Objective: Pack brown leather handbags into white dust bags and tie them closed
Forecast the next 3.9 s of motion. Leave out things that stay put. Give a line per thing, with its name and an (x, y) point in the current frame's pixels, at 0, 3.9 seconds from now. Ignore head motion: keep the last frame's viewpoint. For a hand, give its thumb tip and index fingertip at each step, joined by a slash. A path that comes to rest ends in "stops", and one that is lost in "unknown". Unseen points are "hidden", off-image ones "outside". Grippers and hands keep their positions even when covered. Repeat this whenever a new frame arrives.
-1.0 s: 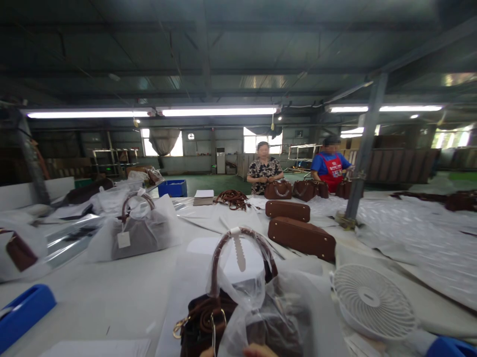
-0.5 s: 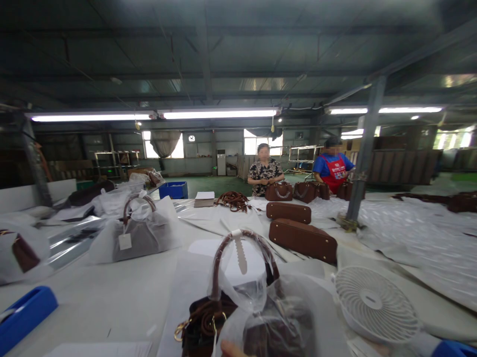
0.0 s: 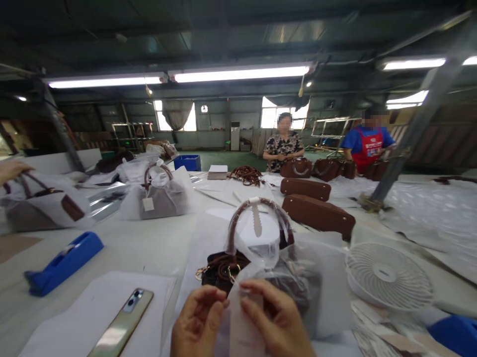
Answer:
brown leather handbag with hang tag: (253, 283) (164, 213)
white translucent dust bag: (272, 293) (161, 214)
left hand: (215, 309)/(211, 291) (172, 201)/(172, 193)

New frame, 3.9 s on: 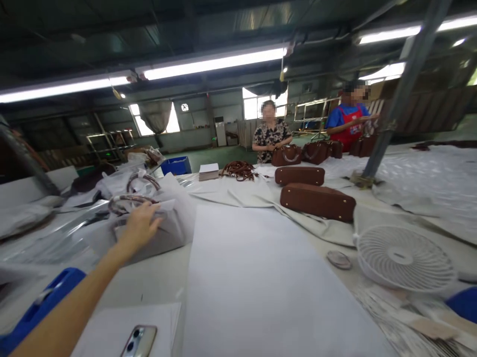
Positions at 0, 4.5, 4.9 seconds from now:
brown leather handbag with dragonfly emblem: (317, 202) (326, 209) (320, 202)

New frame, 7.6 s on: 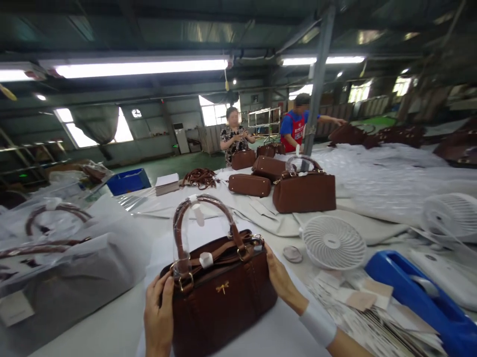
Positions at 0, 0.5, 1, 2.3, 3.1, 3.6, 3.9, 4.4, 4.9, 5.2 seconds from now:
brown leather handbag with dragonfly emblem: (220, 297) (223, 295) (226, 292) (221, 285) (221, 285) (221, 285) (221, 285) (221, 285) (221, 264) (223, 276)
white translucent dust bag: (272, 335) (272, 335) (272, 335) (272, 335) outside (223, 308) (223, 308) (230, 291) (231, 266) (233, 277)
right hand: (269, 253)/(261, 240) (287, 260)/(283, 254) (288, 257)/(284, 256) outside (266, 331)/(256, 309) (251, 262)/(246, 254) (243, 252)/(249, 257) (245, 247)/(244, 236) (240, 256)/(247, 250) (246, 271)/(253, 265)

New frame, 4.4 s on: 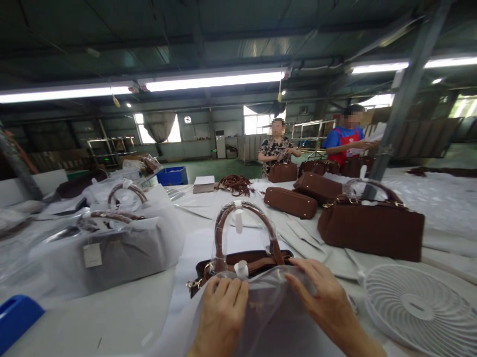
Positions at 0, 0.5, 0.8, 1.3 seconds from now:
brown leather handbag with dragonfly emblem: (252, 302) (253, 282) (255, 297) outside
white translucent dust bag: (261, 317) (264, 289) (268, 306) outside
left hand: (243, 295)/(250, 282) (247, 288)/(240, 287) (249, 298)/(242, 305) outside
right hand: (292, 274)/(291, 260) (283, 282)/(290, 278) (292, 303)/(298, 299) outside

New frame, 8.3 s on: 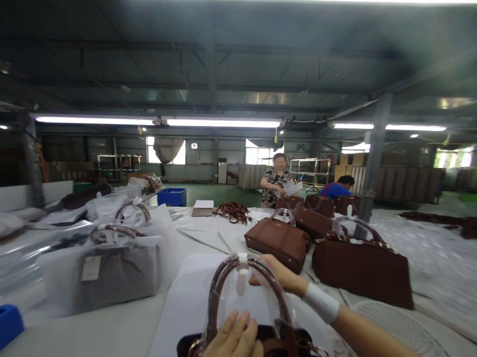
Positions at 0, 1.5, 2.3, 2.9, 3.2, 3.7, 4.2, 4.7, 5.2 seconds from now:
brown leather handbag with dragonfly emblem: (250, 345) outside outside outside outside outside outside outside outside
white translucent dust bag: (231, 293) outside outside outside outside outside outside outside outside
left hand: (254, 343)/(257, 340) (228, 300)/(237, 302) (245, 310)/(235, 321) outside outside outside outside outside outside
right hand: (249, 285)/(252, 276) outside (250, 335)/(247, 344) (254, 346)/(244, 348) (261, 353)/(237, 345) (258, 344)/(232, 344) (262, 335)/(263, 345) outside outside

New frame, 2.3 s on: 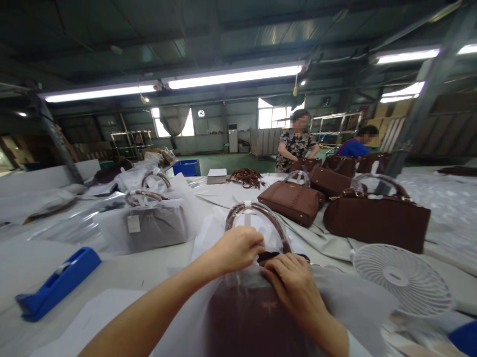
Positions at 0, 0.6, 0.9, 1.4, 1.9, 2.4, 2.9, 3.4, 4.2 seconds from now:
brown leather handbag with dragonfly emblem: (255, 307) (261, 316) (261, 318) (259, 317) (258, 314) (259, 314) (260, 318) (256, 312) (260, 294)
white translucent dust bag: (255, 312) (261, 324) (260, 329) (263, 325) (262, 322) (264, 321) (270, 325) (270, 318) (273, 293)
left hand: (262, 249)/(254, 255) (254, 284)/(259, 292) (256, 288)/(260, 296) (253, 287)/(262, 293) (252, 286)/(263, 292) (254, 288)/(264, 291) (263, 307)/(271, 306) (263, 303)/(269, 299) (268, 300)/(268, 300)
right hand: (267, 265)/(265, 271) (271, 272)/(262, 273) (276, 276)/(256, 271) (274, 271)/(252, 271) (277, 265)/(278, 271) (285, 284)/(278, 289) (283, 287)/(280, 289) (266, 241)/(261, 241) (270, 234)/(270, 239)

